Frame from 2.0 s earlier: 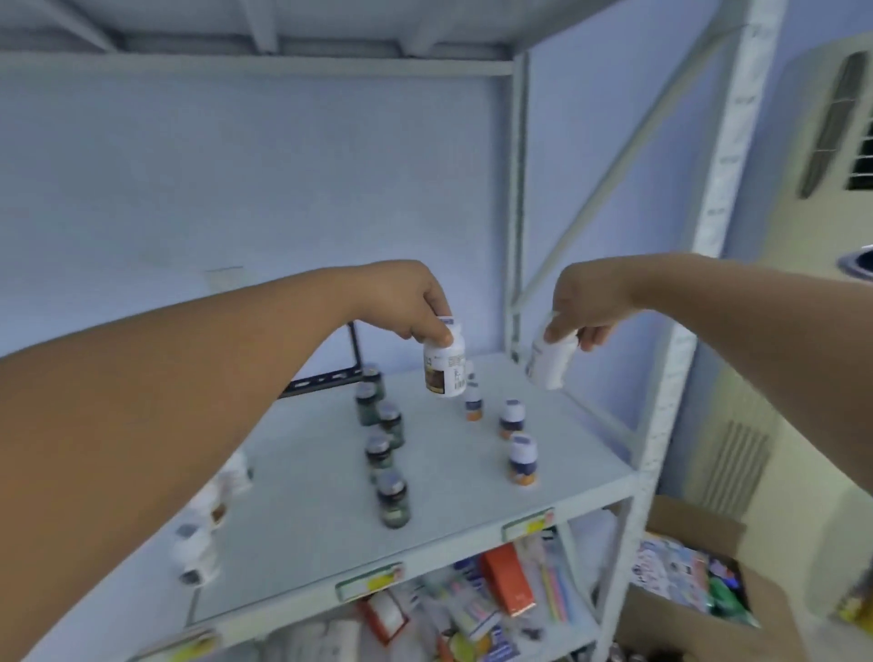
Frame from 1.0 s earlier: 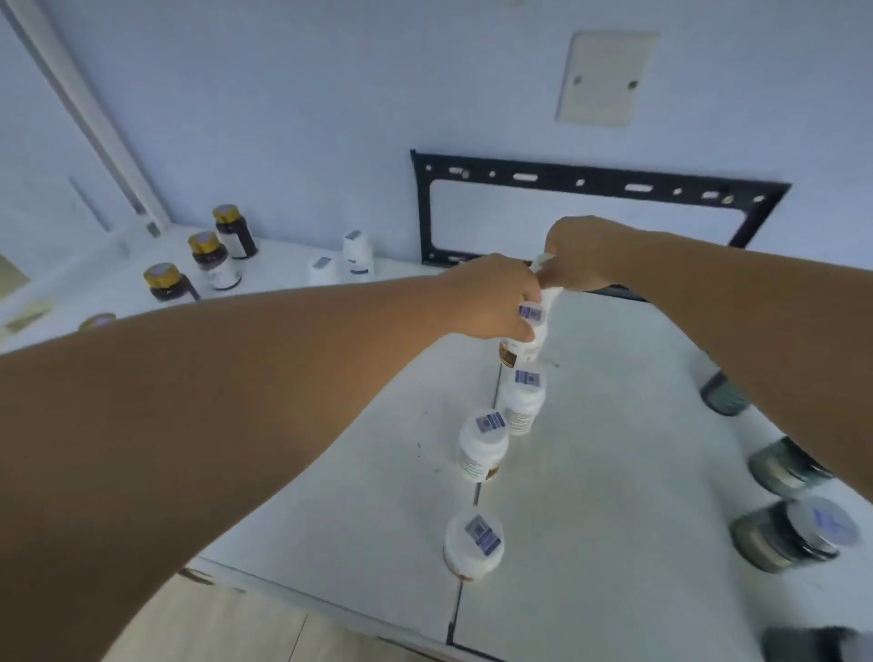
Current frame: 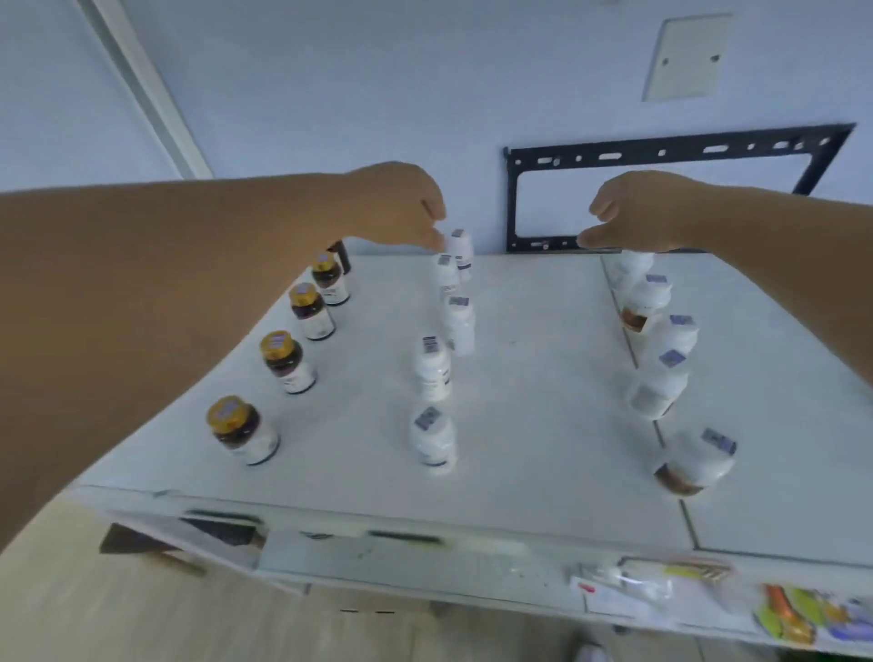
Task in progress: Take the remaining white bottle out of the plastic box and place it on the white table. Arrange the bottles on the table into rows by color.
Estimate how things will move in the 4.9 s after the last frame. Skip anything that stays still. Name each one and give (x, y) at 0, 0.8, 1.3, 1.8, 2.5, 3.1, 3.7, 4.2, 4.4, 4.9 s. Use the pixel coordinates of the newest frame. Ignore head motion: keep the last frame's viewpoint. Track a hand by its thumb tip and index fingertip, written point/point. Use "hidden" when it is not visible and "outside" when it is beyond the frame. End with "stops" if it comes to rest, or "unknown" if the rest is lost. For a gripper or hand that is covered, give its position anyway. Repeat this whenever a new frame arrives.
left hand: (443, 242)/(437, 218) (172, 423)/(201, 362) (241, 458)/(251, 417) (229, 284)/(236, 274) (327, 262)/(334, 241) (304, 218)/(313, 215) (439, 385)/(440, 337) (447, 397)/(440, 343) (429, 302)/(418, 277) (442, 263)/(427, 250)
right hand: (575, 237)/(591, 213) (293, 372)/(312, 337) (272, 390)/(291, 360) (322, 298)/(339, 278) (321, 285)/(333, 271) (401, 230)/(402, 226) (448, 341)/(464, 315) (443, 341)/(461, 313) (488, 300)/(500, 276) (515, 250)/(524, 240)

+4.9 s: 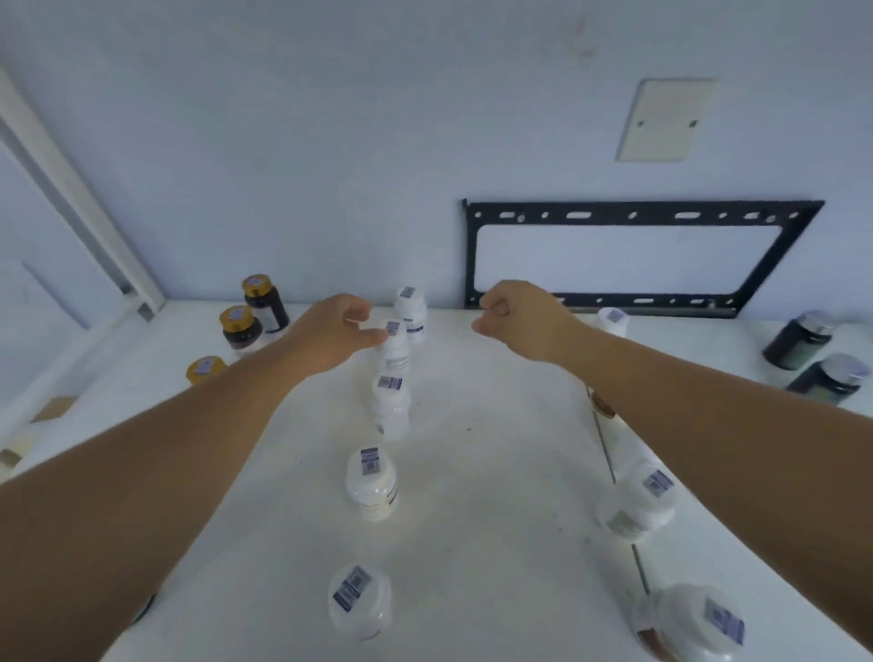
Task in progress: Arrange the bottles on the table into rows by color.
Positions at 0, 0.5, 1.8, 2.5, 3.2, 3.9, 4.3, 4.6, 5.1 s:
green bottle with silver cap: hidden hidden outside outside outside outside (865, 445) stops
left hand: (388, 331)/(371, 311) (404, 361)/(406, 332) (655, 536)/(639, 470) (699, 516)/(656, 452) outside outside (859, 381)/(820, 335) (839, 390)/(825, 359) outside
right hand: (474, 324)/(484, 309) (409, 323)/(421, 311) (679, 484)/(662, 431) (687, 455)/(676, 406) outside outside (856, 345)/(852, 309) (802, 348)/(798, 332) outside

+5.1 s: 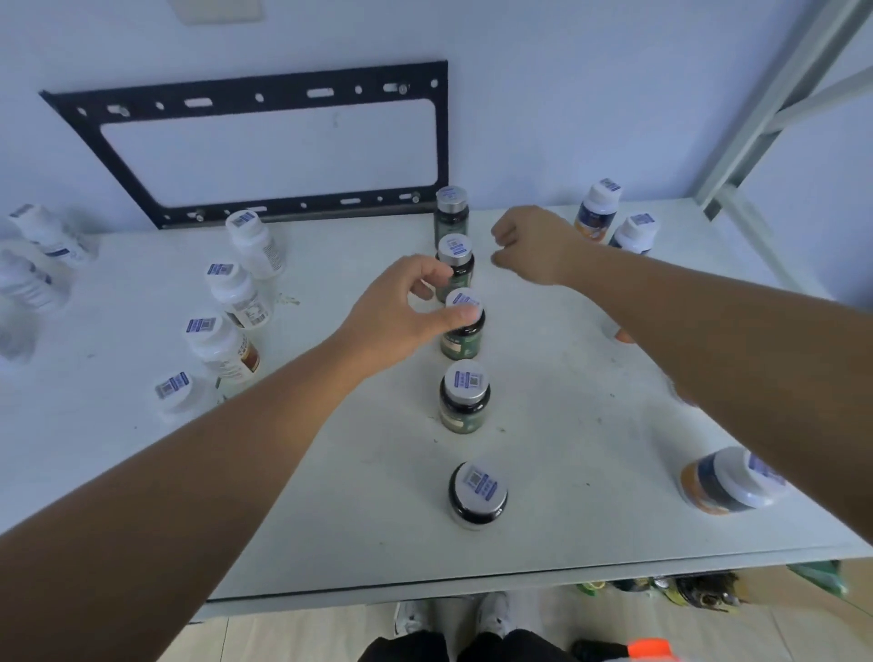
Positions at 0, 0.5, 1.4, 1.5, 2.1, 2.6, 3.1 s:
green bottle with silver cap: (462, 325) (461, 323) (516, 320) stops
white bottle with blue and orange label: (711, 381) (711, 381) (722, 374) (722, 373) (666, 373) stops
left hand: (474, 310)/(453, 282) (477, 325)/(462, 287) (674, 339)/(653, 283) (663, 333)/(654, 287) (603, 322)/(603, 269) (605, 229)/(587, 201) (600, 223)/(570, 177)
right hand: (504, 258)/(519, 256) (562, 239)/(564, 245) (730, 407)/(731, 363) (728, 401)/(729, 362) (742, 355)/(737, 333) (631, 263)/(632, 229) (645, 255)/(650, 225)

